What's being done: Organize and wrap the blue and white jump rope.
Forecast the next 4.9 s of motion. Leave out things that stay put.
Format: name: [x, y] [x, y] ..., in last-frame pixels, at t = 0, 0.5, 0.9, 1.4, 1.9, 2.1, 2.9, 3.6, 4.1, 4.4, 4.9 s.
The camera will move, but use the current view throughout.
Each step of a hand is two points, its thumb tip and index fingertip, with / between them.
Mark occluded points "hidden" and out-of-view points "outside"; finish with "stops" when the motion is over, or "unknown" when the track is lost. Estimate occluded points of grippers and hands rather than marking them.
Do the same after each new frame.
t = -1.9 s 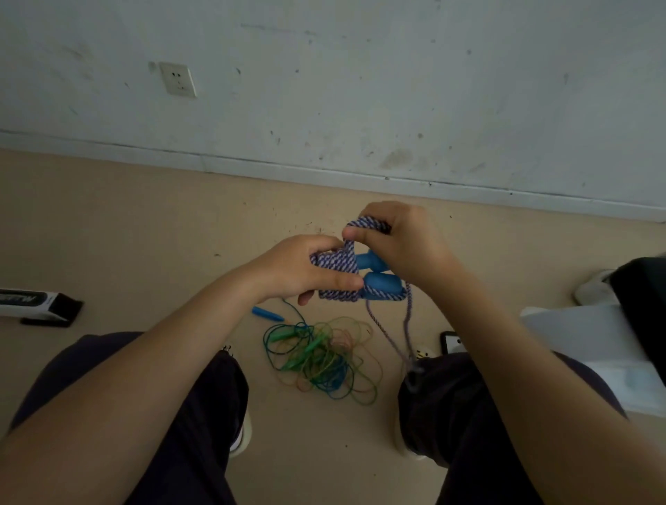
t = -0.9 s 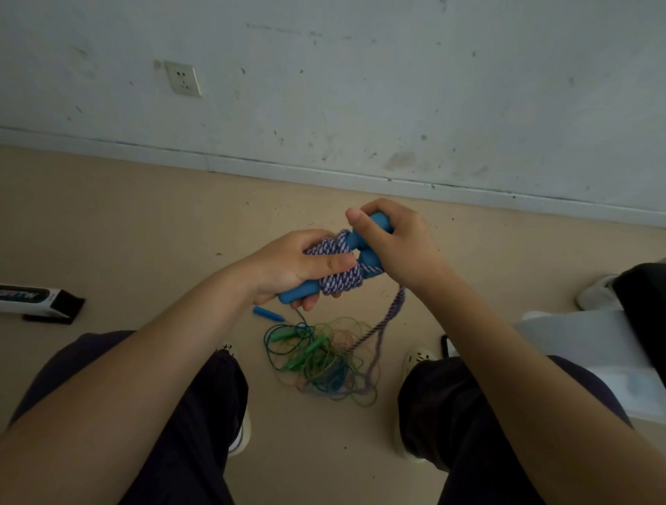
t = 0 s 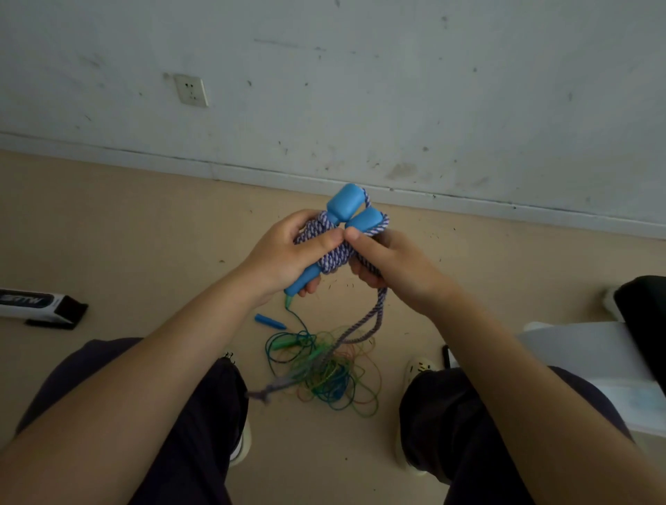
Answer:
blue and white braided jump rope: [331, 237] [313, 226] [342, 282] [340, 299] [343, 285] [340, 259] [336, 259] [353, 299] [351, 277] [346, 265] [348, 279]
left hand: [340, 229]/[338, 221] [323, 217]/[316, 211] [354, 281]/[353, 268] [356, 301]/[355, 288] [362, 290]/[349, 261] [357, 261]/[348, 213] [343, 256]/[332, 246] [373, 312]/[366, 287] [367, 286]/[345, 230] [357, 275]/[347, 230] [363, 281]/[355, 260]
right hand: [345, 228]/[351, 255] [356, 239]/[365, 261] [358, 246]/[371, 254] [343, 265]/[365, 249] [339, 259]/[335, 255] [347, 248]/[341, 244] [367, 241]/[372, 257] [348, 262]/[375, 250] [348, 247]/[358, 245] [348, 251]/[356, 206] [343, 258]/[340, 247]

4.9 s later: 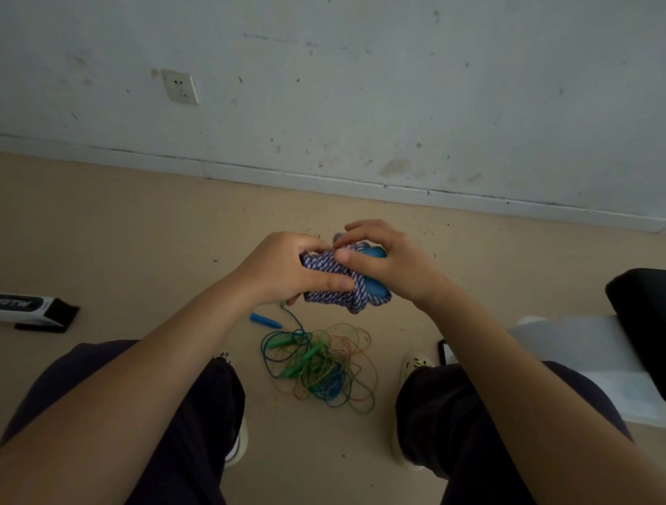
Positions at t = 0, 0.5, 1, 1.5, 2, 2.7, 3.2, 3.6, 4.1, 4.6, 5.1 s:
blue and white braided jump rope: [341, 277] [332, 234] [321, 251] [293, 217] [280, 220] [341, 273] [346, 289] [349, 286] [339, 274] [333, 264] [324, 242]
left hand: [356, 279]/[348, 258] [344, 230]/[322, 228] [347, 251]/[338, 244] [322, 222]/[297, 218] [306, 224]/[282, 220] [374, 288]/[351, 265] [369, 289]/[368, 263] [370, 300]/[362, 262] [355, 277]/[346, 252] [354, 260]/[340, 244] [342, 236]/[324, 226]
right hand: [335, 256]/[333, 244] [329, 255]/[323, 252] [324, 274]/[333, 276] [344, 260]/[356, 280] [352, 241]/[373, 273] [352, 240]/[371, 260] [344, 253]/[366, 259] [344, 241]/[364, 254] [378, 217]/[373, 218] [389, 208]/[378, 217] [356, 224]/[365, 236]

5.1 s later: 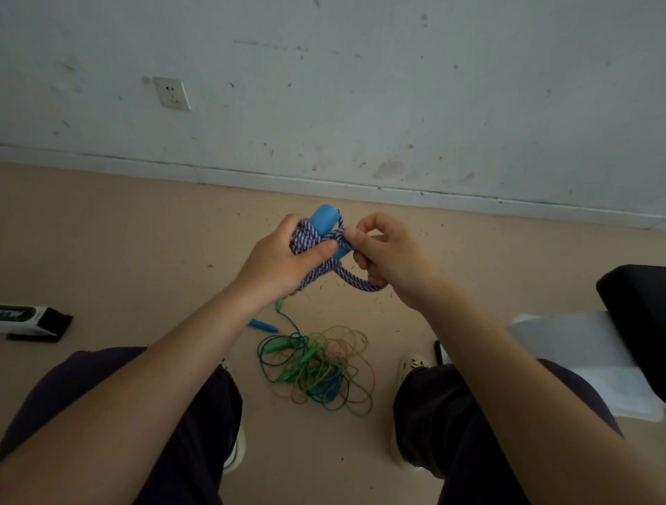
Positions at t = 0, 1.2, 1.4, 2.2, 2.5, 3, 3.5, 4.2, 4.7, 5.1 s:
blue and white braided jump rope: [316, 246] [318, 248] [315, 249] [319, 252] [314, 248] [321, 255] [324, 262] [306, 239] stops
left hand: [333, 239]/[316, 229] [328, 234]/[314, 231] [328, 233]/[317, 228] [332, 236]/[319, 229] [326, 232]/[312, 224] [336, 246]/[320, 230] [340, 254]/[326, 243] [315, 218]/[300, 223] [320, 220]/[307, 219] [342, 257]/[312, 225]
right hand: [347, 227]/[356, 239] [341, 240]/[346, 234] [337, 248]/[344, 232] [348, 244]/[353, 237] [343, 240]/[348, 235] [344, 248]/[344, 244] [366, 215]/[371, 216] [328, 255]/[332, 251] [330, 262]/[331, 259] [349, 252]/[335, 251]

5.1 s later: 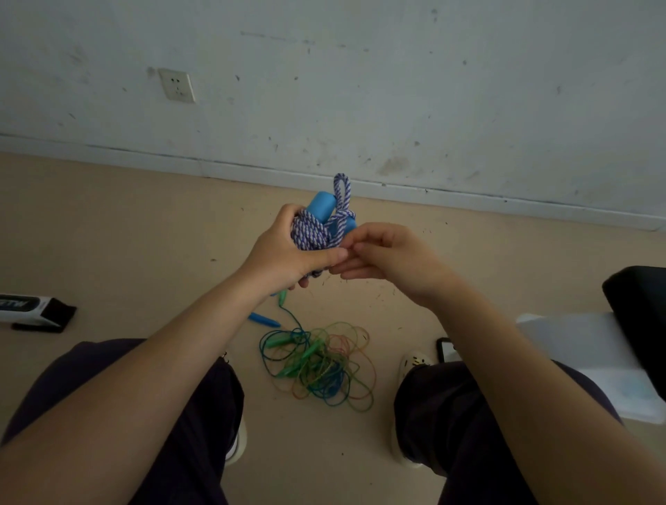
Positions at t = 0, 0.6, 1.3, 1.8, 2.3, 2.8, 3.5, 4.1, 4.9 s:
blue and white braided jump rope: [316, 233] [334, 255] [331, 262] [342, 274] [326, 265] [335, 263] [322, 265] [326, 257] [325, 261]
left hand: [348, 253]/[318, 220] [356, 268]/[344, 235] [356, 268]/[335, 249] [371, 281]/[343, 264] [340, 245]/[323, 249] [347, 249]/[336, 250] [350, 250]/[332, 248] [347, 235]/[337, 235] [348, 246]/[339, 233]
right hand: [355, 247]/[342, 246] [352, 230]/[348, 256] [359, 235]/[358, 242] [378, 212]/[373, 216] [359, 234]/[365, 246] [388, 205]/[382, 218] [352, 235]/[359, 247] [373, 214]/[366, 217] [357, 228]/[356, 225]

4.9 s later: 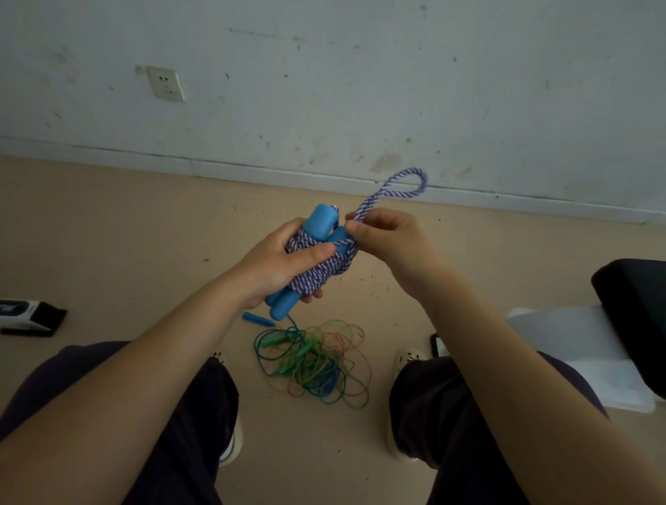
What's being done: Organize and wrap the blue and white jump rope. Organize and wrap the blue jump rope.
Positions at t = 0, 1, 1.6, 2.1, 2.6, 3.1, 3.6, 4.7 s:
blue and white braided jump rope: [316, 259] [325, 223] [321, 251] stops
tangle of blue, green and orange jump ropes: [311, 361] [311, 361] [311, 361] [311, 361] [317, 350] [317, 285] [328, 303] [345, 311]
left hand: [339, 244]/[330, 231] [305, 249]/[290, 244] [302, 265]/[295, 261] [297, 319]/[282, 301] [306, 331]/[301, 329] [309, 244]/[315, 238] [329, 266]/[339, 238] [334, 273]/[344, 261]
right hand: [347, 226]/[346, 223] [364, 209]/[368, 216] [339, 254]/[340, 262] [311, 326]/[322, 323] [321, 323]/[326, 324] [356, 281]/[351, 268] [353, 249]/[353, 253] [334, 286]/[344, 276]

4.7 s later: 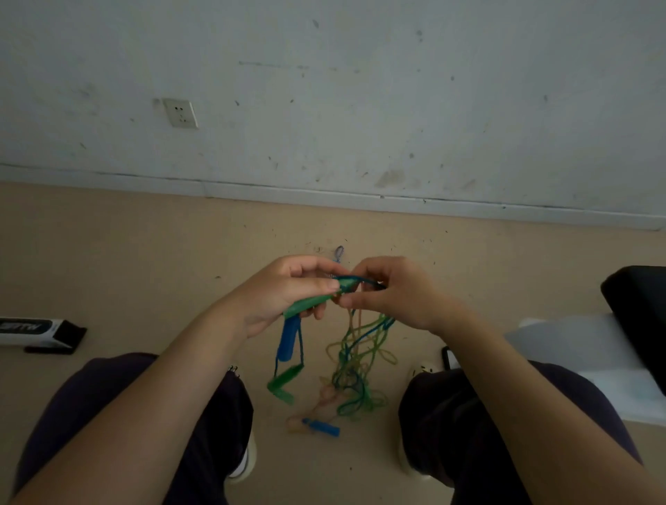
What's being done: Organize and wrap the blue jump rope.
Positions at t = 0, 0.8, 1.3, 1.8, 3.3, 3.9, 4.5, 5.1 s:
tangle of blue, green and orange jump ropes: [349, 323] [363, 328] [352, 328] [356, 321] [329, 325] [335, 329] [325, 325] [315, 320]
left hand: [338, 286]/[347, 275] [316, 298]/[317, 282] [314, 281]/[320, 295] [273, 218]/[278, 238] [314, 241]/[333, 252] [354, 312]/[359, 298] [338, 268]/[339, 279] [315, 248]/[322, 261]
right hand: [337, 298]/[347, 289] [358, 284]/[358, 283] [362, 270]/[357, 278] [365, 295]/[373, 306] [340, 300]/[333, 285] [370, 251]/[367, 265] [360, 272]/[362, 282] [362, 279]/[363, 268]

